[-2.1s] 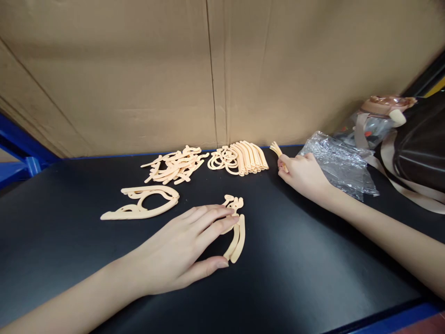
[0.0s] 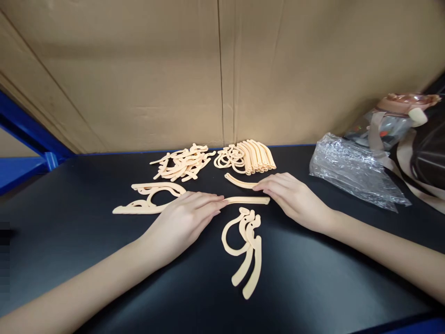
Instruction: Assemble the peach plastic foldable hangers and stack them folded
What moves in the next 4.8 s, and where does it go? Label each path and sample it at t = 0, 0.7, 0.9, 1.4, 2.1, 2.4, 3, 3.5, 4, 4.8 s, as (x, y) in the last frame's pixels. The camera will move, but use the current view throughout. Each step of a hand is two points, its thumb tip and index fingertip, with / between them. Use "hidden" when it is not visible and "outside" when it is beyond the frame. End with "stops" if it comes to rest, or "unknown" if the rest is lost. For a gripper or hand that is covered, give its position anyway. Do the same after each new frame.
peach curved hanger arm: (247, 186) (243, 192) (243, 191) (239, 195) (240, 191) stops
peach plastic hanger hook: (225, 233) (225, 233) (225, 233) (225, 233) (225, 233) (225, 233) (223, 231) (227, 231) (230, 224) (240, 206)
left hand: (217, 211)/(228, 203) (219, 210)/(223, 195) (222, 214)/(229, 193) (219, 209)/(221, 198) (215, 204)/(218, 197) (216, 205)/(219, 195) (228, 244)/(227, 249) (227, 253)/(230, 260) (223, 243)/(226, 248) (221, 221)/(224, 218)
right hand: (267, 193)/(255, 193) (267, 196)/(252, 197) (267, 197)/(250, 198) (262, 207)/(248, 200) (263, 200)/(255, 192) (262, 201)/(255, 193) (259, 221)/(248, 212) (259, 226)/(242, 206) (258, 226)/(256, 224) (255, 247)/(238, 242)

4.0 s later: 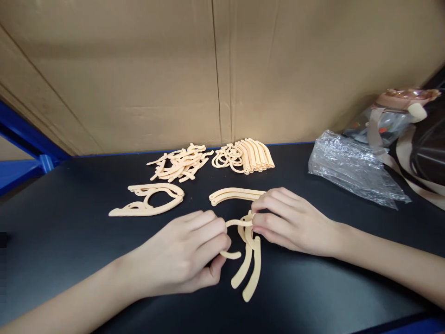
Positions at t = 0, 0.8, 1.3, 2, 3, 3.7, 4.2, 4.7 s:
peach curved hanger arm: (238, 195) (238, 195) (238, 195) (240, 199) (208, 228) (215, 236) (215, 225) (215, 228)
peach plastic hanger hook: (228, 225) (238, 206) (245, 186) (271, 158) (266, 166) (247, 183) (242, 192) (246, 196)
left hand: (221, 245)/(224, 250) (218, 222)/(222, 219) (216, 214)/(220, 193) (215, 211)/(210, 208) (206, 188)/(208, 189) (229, 235)/(228, 241) (233, 233)/(239, 233) (236, 239)/(238, 239)
right hand: (257, 227)/(254, 225) (253, 248)/(236, 243) (260, 221)/(246, 220) (266, 193)/(258, 189) (260, 201)/(255, 200) (254, 221)/(246, 218) (253, 229)/(245, 224) (254, 232)/(244, 230)

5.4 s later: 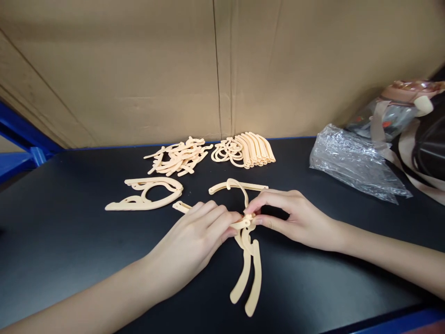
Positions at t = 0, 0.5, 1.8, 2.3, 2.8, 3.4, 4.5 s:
peach curved hanger arm: (214, 218) (213, 220) (204, 222) (197, 225) (182, 234) (189, 234) (192, 251)
peach curved hanger arm: (238, 185) (238, 185) (238, 185) (241, 186) (250, 199) (248, 209) (248, 214)
peach plastic hanger hook: (243, 189) (248, 187) (257, 177) (224, 170) (212, 169) (225, 184) (230, 188)
left hand: (234, 229)/(240, 226) (235, 230)/(240, 226) (228, 221)/(233, 215) (223, 207)/(219, 198) (217, 202)/(214, 198) (221, 199)/(225, 210) (233, 219)/(224, 228)
right hand: (254, 223)/(248, 218) (255, 225)/(247, 222) (262, 200)/(253, 192) (262, 193)/(247, 181) (267, 188)/(260, 192) (255, 213)/(259, 205) (255, 215)/(259, 207)

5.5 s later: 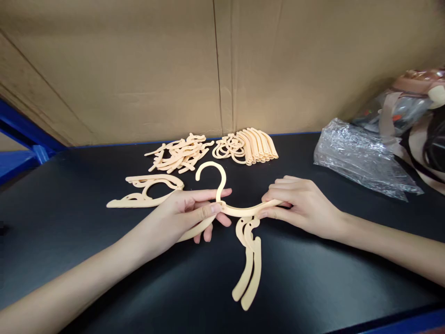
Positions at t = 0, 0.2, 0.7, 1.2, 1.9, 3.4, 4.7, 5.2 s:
peach curved hanger arm: (193, 232) (193, 233) (198, 236) (186, 240) (186, 238) (246, 210) (268, 203) (270, 205)
peach curved hanger arm: (252, 211) (252, 211) (253, 210) (256, 211) (255, 211) (267, 160) (262, 175) (262, 173)
peach plastic hanger hook: (222, 172) (223, 173) (230, 176) (247, 194) (246, 196) (264, 163) (259, 181) (258, 184)
peach notched hanger extension: (249, 254) (249, 254) (249, 254) (249, 254) (249, 254) (249, 254) (215, 230) (212, 217)
left hand: (225, 206)/(232, 193) (225, 208)/(234, 194) (229, 211)/(230, 221) (234, 248)/(247, 228) (241, 252)/(245, 223) (225, 216)/(233, 206) (232, 233)/(221, 230) (209, 211)/(228, 204)
right hand: (259, 215)/(267, 212) (259, 215)/(268, 214) (257, 213)/(261, 205) (258, 218)/(260, 170) (259, 219)/(251, 190) (270, 181)/(271, 185) (275, 179)/(261, 184) (266, 214)/(263, 213)

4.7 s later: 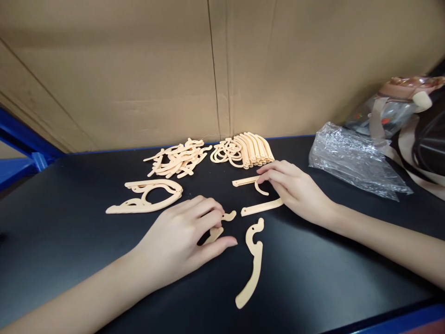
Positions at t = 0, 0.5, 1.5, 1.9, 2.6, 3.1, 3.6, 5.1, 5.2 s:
peach curved hanger arm: (266, 206) (267, 208) (259, 224) (259, 225) (258, 227) (254, 223) (251, 225) (219, 217) (214, 215)
peach curved hanger arm: (259, 178) (259, 176) (248, 187) (249, 187) (248, 189) (248, 187) (256, 178) (230, 193) (226, 196)
peach plastic hanger hook: (257, 185) (255, 188) (247, 199) (248, 201) (246, 204) (247, 201) (247, 192) (226, 193) (221, 195)
peach notched hanger extension: (214, 233) (211, 221) (214, 234) (220, 235) (196, 238) (197, 232) (227, 199) (213, 201) (209, 197)
left hand: (230, 236)/(219, 233) (208, 215)/(226, 208) (245, 247)/(216, 244) (243, 239)/(223, 244) (235, 239)/(223, 244) (224, 234)/(224, 238) (205, 227)/(234, 228) (207, 201)/(215, 198) (203, 199)/(210, 191)
right hand: (272, 182)/(258, 187) (263, 217)/(261, 215) (254, 235)/(251, 229) (253, 238)/(254, 234) (250, 249)/(252, 233) (254, 236)/(249, 225) (257, 215)/(242, 191) (258, 211)/(246, 206) (260, 218)/(243, 213)

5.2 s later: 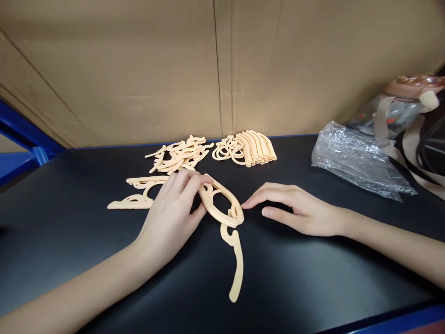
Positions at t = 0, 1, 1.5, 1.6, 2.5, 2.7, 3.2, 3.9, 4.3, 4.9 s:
peach curved hanger arm: (216, 212) (215, 191) (218, 196) (218, 195) (215, 195) (211, 194) (204, 193) (204, 193) stops
peach curved hanger arm: (228, 193) (221, 218) (222, 226) (223, 228) (222, 235) (222, 234) (220, 232) (217, 237) (217, 234) (221, 239)
peach plastic hanger hook: (223, 192) (219, 203) (220, 211) (220, 213) hidden hidden hidden hidden hidden hidden
peach notched hanger extension: (211, 194) (224, 196) (226, 202) (226, 202) (223, 199) (221, 198) (216, 194) (217, 195) (214, 191) (213, 190)
peach notched hanger extension: (238, 255) (263, 216) (265, 194) (270, 193) (269, 207) (270, 204) (271, 205) (262, 224) (264, 216) (265, 232)
left hand: (205, 196)/(212, 188) (205, 198)/(218, 192) (215, 202)/(222, 201) (214, 200)/(220, 201) (229, 233)/(231, 235) (229, 232)/(233, 232) (227, 232)/(230, 233) (237, 237)/(234, 230) (234, 237)/(231, 235) (236, 241)/(227, 244)
right hand: (263, 215)/(246, 210) (262, 234)/(271, 218) (271, 195)/(261, 198) (276, 190)/(263, 194) (260, 213)/(267, 213) (263, 211)/(269, 210) (262, 214)/(265, 209) (261, 228)/(259, 230) (261, 221)/(257, 222) (262, 237)/(257, 234)

